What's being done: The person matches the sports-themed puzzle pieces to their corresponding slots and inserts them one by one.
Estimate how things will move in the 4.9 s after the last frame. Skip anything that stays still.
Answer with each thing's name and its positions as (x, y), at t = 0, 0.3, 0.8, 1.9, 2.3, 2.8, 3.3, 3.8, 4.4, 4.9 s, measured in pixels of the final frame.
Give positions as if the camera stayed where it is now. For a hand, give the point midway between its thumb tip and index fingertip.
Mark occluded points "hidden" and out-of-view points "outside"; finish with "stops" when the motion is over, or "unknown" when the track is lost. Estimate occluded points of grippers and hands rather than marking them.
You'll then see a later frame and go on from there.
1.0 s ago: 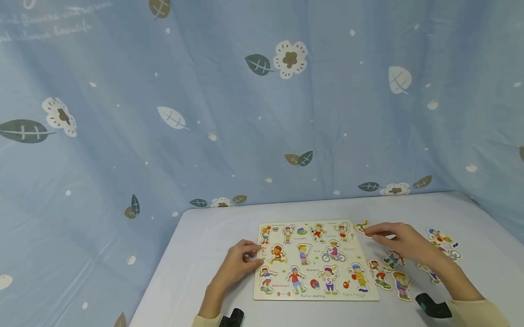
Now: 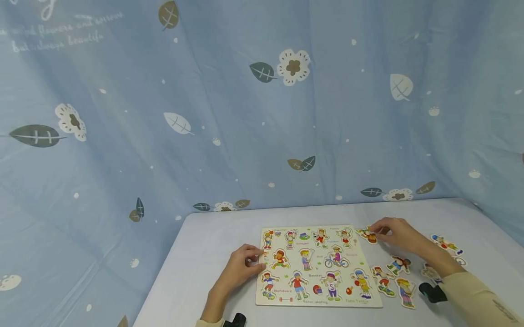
running child puzzle piece: (368, 235) (368, 236) (368, 236) (368, 235) (369, 236) (357, 234) (338, 238) (307, 248) (281, 259) (277, 260)
right hand: (373, 237) (368, 237) (366, 239) (369, 238) (370, 236) (362, 235) (341, 240) (310, 252) (286, 262) (277, 263)

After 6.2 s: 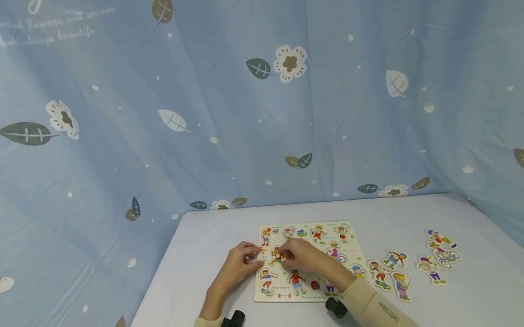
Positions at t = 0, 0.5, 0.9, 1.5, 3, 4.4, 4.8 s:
golfing child puzzle piece: (402, 286) (402, 286) (402, 286) hidden (404, 289) (401, 287) (382, 276)
right hand: (278, 262) (286, 260) (296, 261) (330, 262) (400, 289) (398, 287) (379, 275)

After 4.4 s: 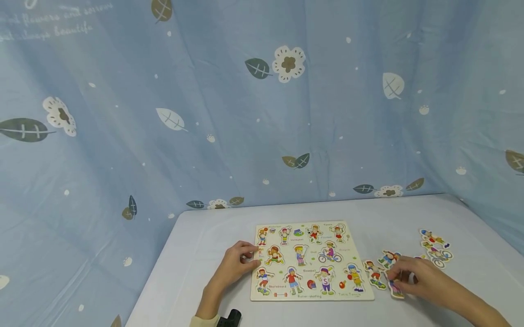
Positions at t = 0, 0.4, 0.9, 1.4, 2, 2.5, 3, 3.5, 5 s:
golfing child puzzle piece: (395, 285) (377, 275) (334, 262) (307, 259) (302, 256) stops
right hand: (393, 286) (374, 274) (331, 265) (304, 261) (298, 258) (298, 258) (298, 258) (306, 246) (428, 253)

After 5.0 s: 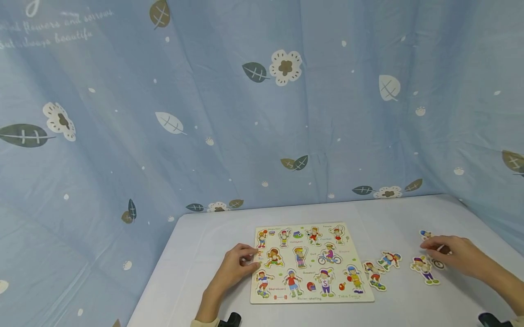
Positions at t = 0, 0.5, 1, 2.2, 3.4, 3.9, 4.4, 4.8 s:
cyclist puzzle piece: (436, 259) (436, 259) (437, 255) (399, 251) (329, 256) stops
right hand: (427, 254) (433, 255) (437, 259) (400, 256) (325, 260) stops

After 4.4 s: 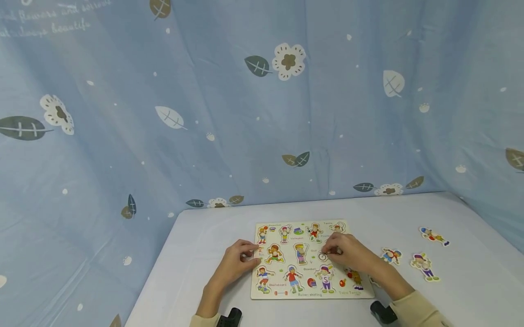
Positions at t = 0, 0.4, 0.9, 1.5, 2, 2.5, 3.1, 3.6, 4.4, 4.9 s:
skateboarding child puzzle piece: (373, 282) (373, 282) (373, 282) (373, 282) (377, 276) (377, 276) (376, 275) (361, 274) (304, 281) (272, 284)
right hand: (324, 257) (324, 258) (339, 255) (363, 265) (370, 271) (371, 272) (372, 270) (357, 268) (299, 276) (268, 281)

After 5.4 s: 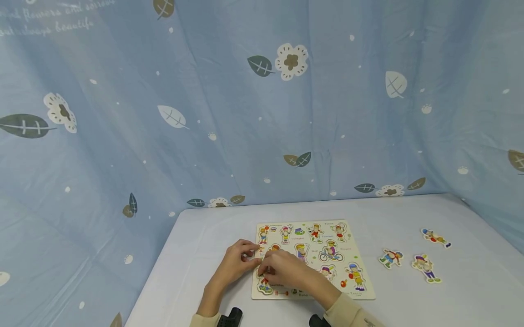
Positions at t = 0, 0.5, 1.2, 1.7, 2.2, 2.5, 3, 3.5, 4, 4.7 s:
right hand: (260, 279) (260, 279) (262, 282) (270, 283) (296, 275) (319, 267) (351, 257) (376, 255) (385, 259) (388, 259)

